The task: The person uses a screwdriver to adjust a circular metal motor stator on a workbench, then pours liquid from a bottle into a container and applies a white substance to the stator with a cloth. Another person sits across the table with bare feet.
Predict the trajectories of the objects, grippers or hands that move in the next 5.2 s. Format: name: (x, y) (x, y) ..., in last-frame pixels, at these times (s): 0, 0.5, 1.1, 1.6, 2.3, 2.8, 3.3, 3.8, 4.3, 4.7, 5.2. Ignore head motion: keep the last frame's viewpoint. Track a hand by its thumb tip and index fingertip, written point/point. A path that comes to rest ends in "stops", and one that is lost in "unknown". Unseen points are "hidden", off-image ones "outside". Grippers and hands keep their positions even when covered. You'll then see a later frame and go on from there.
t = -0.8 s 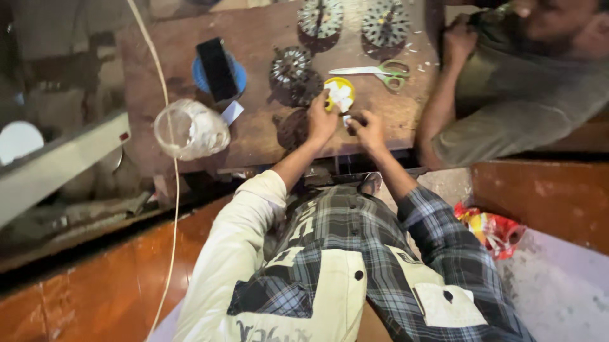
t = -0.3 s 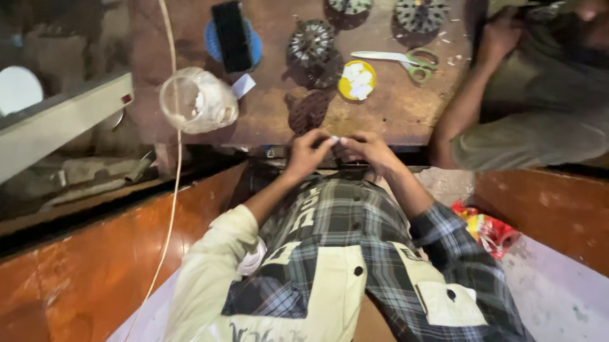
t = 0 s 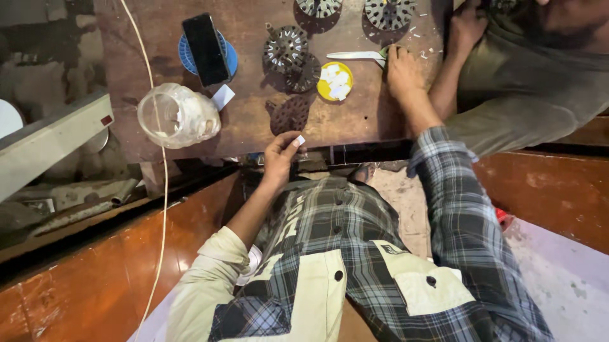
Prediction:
green-handled scissors: (377, 56) (342, 160) (344, 148) (379, 103) (343, 117) stops
dark brown round stator: (290, 115) (290, 115) (290, 115) (290, 115) (290, 115) (290, 115) (288, 118) (287, 118) (286, 119) (301, 138) (307, 143)
small white paper piece: (300, 141) (316, 123) (332, 125) (328, 144) (301, 153) (295, 147) (291, 111) (291, 110) (300, 123) (306, 133) (308, 140)
left hand: (297, 142)/(299, 135) (313, 125)/(314, 119) (326, 126)/(326, 122) (324, 144)/(323, 139) (299, 155)/(296, 151) (293, 153)/(293, 146) (278, 105)/(287, 101) (279, 105)/(288, 100) (279, 106)/(288, 100) (298, 142)/(298, 122) (307, 155)/(299, 126)
right hand: (390, 59)/(389, 39) (334, 175)/(339, 138) (332, 179)/(341, 131) (362, 134)/(369, 113) (307, 153)/(300, 151) (300, 146)/(298, 145) (293, 114)/(295, 112) (291, 116)/(295, 107) (290, 112)/(292, 106) (309, 136)/(307, 117) (316, 142)/(314, 130)

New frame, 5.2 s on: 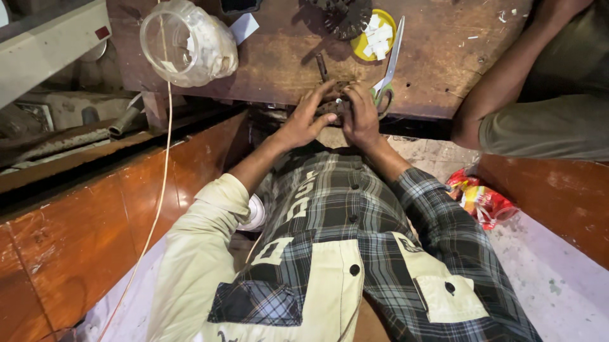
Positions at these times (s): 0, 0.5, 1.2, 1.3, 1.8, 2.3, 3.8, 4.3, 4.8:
green-handled scissors: (386, 80) (386, 80) (386, 80) (386, 80) (386, 80) (401, 93) (414, 126) (417, 127) (404, 122)
dark brown round stator: (335, 103) (325, 68) stops
small white paper piece: (339, 101) hidden hidden hidden (330, 58) stops
small white paper piece: hidden hidden hidden hidden (355, 86) (353, 83) (369, 90) stops
small white paper piece: hidden hidden hidden hidden hidden hidden hidden (394, 57) (374, 62)
left hand: (333, 116)/(331, 81) (325, 62)/(326, 52) (327, 58)/(316, 41) (325, 59)/(313, 38) (352, 85)/(354, 75) (352, 83)/(355, 76) (384, 39)/(387, 25) (393, 55)/(399, 47) (379, 66)/(383, 56)
right hand: (346, 103)/(348, 90) (378, 49)/(386, 29) (377, 32)/(394, 23) (376, 34)/(393, 27) (368, 86)/(375, 75) (383, 111)/(397, 85) (385, 140)/(412, 111) (385, 143)/(412, 113) (378, 142)/(401, 109)

